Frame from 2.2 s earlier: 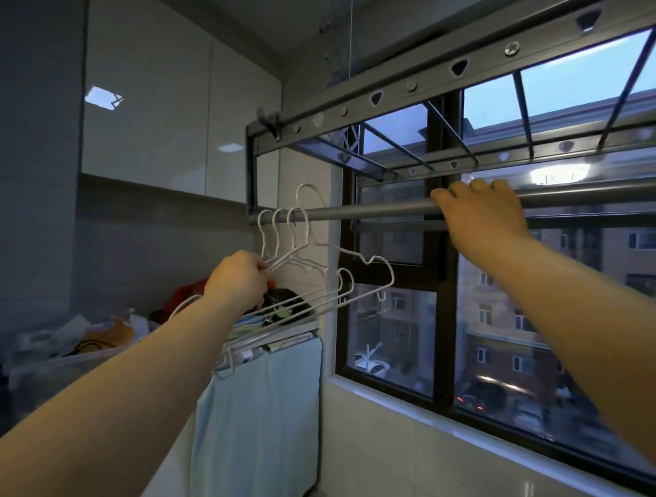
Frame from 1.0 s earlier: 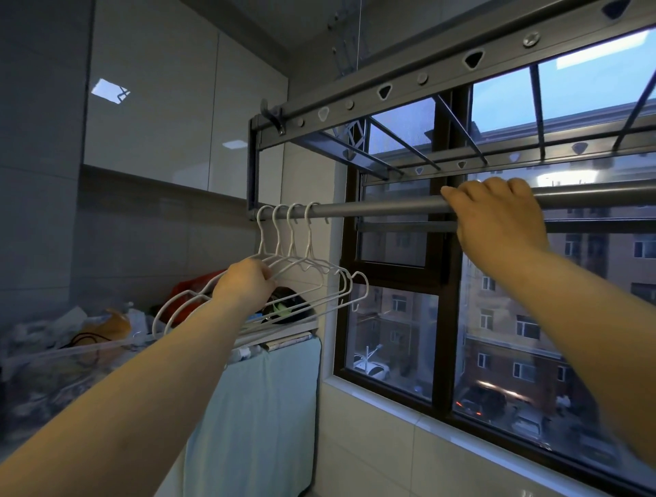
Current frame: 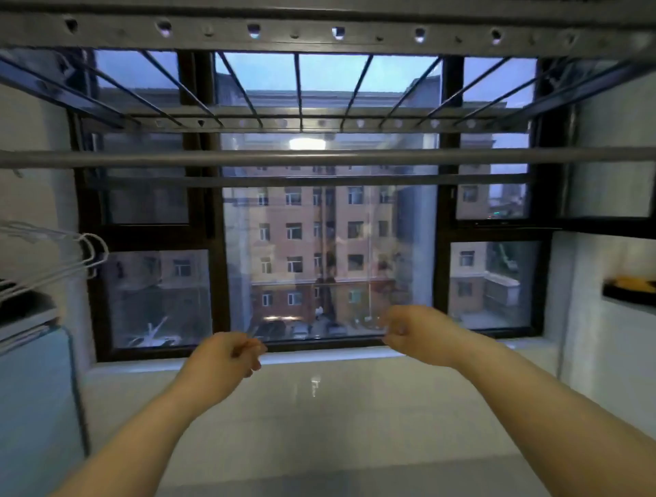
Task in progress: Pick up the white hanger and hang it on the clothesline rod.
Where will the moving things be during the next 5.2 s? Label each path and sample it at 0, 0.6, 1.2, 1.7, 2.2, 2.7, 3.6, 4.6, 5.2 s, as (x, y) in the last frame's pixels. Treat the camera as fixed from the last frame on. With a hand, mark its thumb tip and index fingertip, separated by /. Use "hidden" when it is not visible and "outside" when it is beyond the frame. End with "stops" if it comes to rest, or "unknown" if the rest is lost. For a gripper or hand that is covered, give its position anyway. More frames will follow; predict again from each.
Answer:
white wire hanger: hidden hidden hidden hidden outside outside outside outside (448, 332)
left hand: (262, 341)/(267, 357) outside outside outside outside outside outside (651, 367)/outside (399, 355)/(416, 357)
right hand: (382, 332)/(375, 323) outside outside outside outside outside outside (634, 321)/(610, 319) (409, 284)/(388, 279)

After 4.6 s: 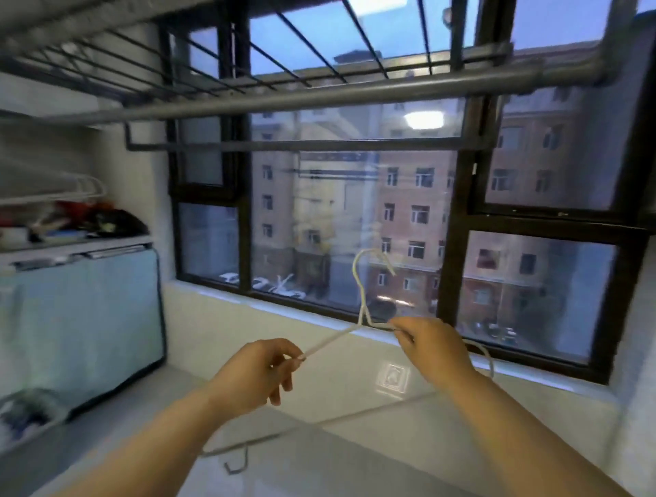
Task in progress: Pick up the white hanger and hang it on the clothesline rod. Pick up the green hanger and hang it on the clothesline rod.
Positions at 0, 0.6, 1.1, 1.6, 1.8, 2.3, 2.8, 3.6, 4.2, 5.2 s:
white wire hanger: (359, 372) (108, 253) outside outside outside outside outside outside outside hidden
left hand: (299, 353)/(309, 364) (56, 256)/(65, 260) outside outside outside outside outside outside (65, 191)/(75, 187) outside
right hand: (393, 320)/(385, 315) (173, 227)/(167, 220) (77, 177)/(68, 167) (54, 125)/(52, 111) (55, 125)/(55, 113) (54, 124)/(57, 114) (51, 125)/(54, 108) (82, 139)/(75, 121) (130, 195)/(126, 179) outside

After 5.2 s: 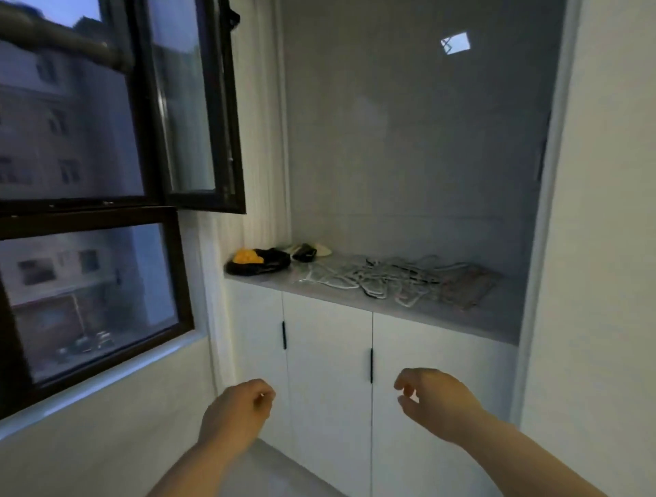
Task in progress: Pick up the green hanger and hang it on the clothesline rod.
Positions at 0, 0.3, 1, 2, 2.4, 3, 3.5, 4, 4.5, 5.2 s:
white wire hanger: hidden hidden (424, 268) (429, 270) (438, 251) (405, 239) (260, 290) hidden hidden hidden
left hand: (271, 390)/(280, 397) (342, 331)/(351, 331) (404, 290)/(403, 289) (406, 281)/(404, 288) (404, 256)/(410, 259) (349, 248)/(358, 251) (128, 325)/(147, 341) unknown
right hand: (394, 388)/(387, 377) (434, 339)/(429, 331) (432, 297)/(436, 288) (430, 313)/(436, 320) (431, 312)/(436, 316) (432, 254)/(432, 245) (279, 273)/(278, 274) unknown

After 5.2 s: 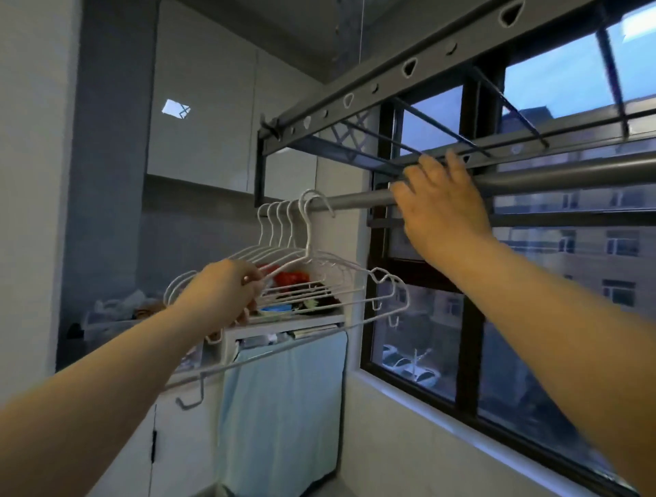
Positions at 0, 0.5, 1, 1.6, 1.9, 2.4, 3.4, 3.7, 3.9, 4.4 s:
white wire hanger: (302, 297) (322, 273) (325, 282) (323, 285) (315, 283) (315, 283) hidden hidden hidden hidden
left hand: (263, 280)/(267, 287) (292, 254)/(296, 261) (295, 266)/(299, 272) (299, 268)/(299, 267) (298, 251)/(297, 239) (431, 308)/(438, 308) unknown
right hand: (407, 199)/(395, 171) (423, 197)/(417, 177) (414, 193)/(408, 172) (417, 200)/(410, 171) (423, 207)/(418, 175) (580, 319)/(563, 293) unknown

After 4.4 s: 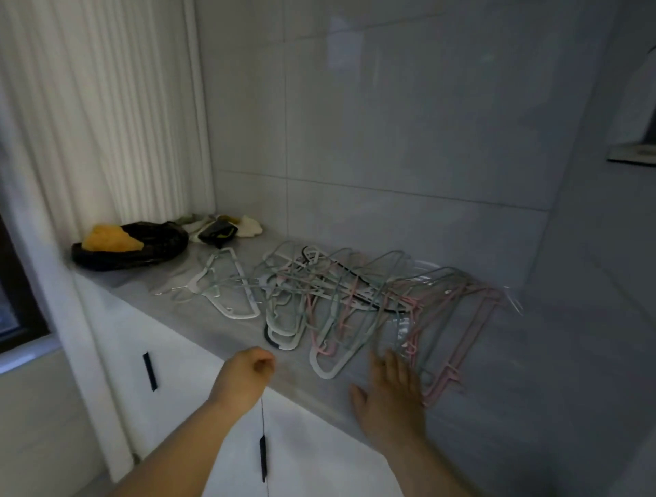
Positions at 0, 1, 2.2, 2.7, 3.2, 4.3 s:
green wire hanger: (234, 284) (234, 284) (246, 291) (248, 302) (246, 316) (240, 291)
left hand: (266, 366)/(275, 365) (301, 351)/(305, 355) (302, 300)/(282, 310) (300, 303)/(282, 318) (255, 325)/(234, 324) (222, 304)/(233, 302)
right hand: (350, 371)/(371, 338) (343, 404)/(370, 385) (348, 385)/(370, 379) (348, 396)/(370, 392) (346, 376)/(369, 341) (348, 382)/(372, 347)

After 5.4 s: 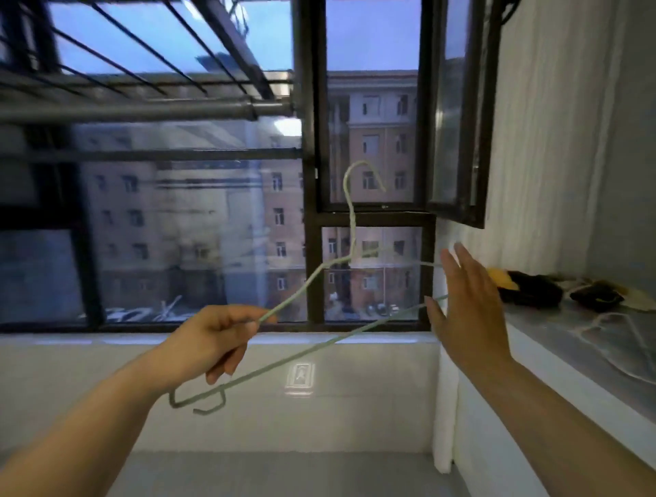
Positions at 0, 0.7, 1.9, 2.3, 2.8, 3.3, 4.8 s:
green wire hanger: (341, 297) outside outside outside outside outside hidden
left hand: (254, 320)/(277, 322) outside outside outside outside outside (78, 322)/(46, 336)
right hand: (424, 303)/(438, 254) outside outside outside outside outside (207, 357)/(231, 344)

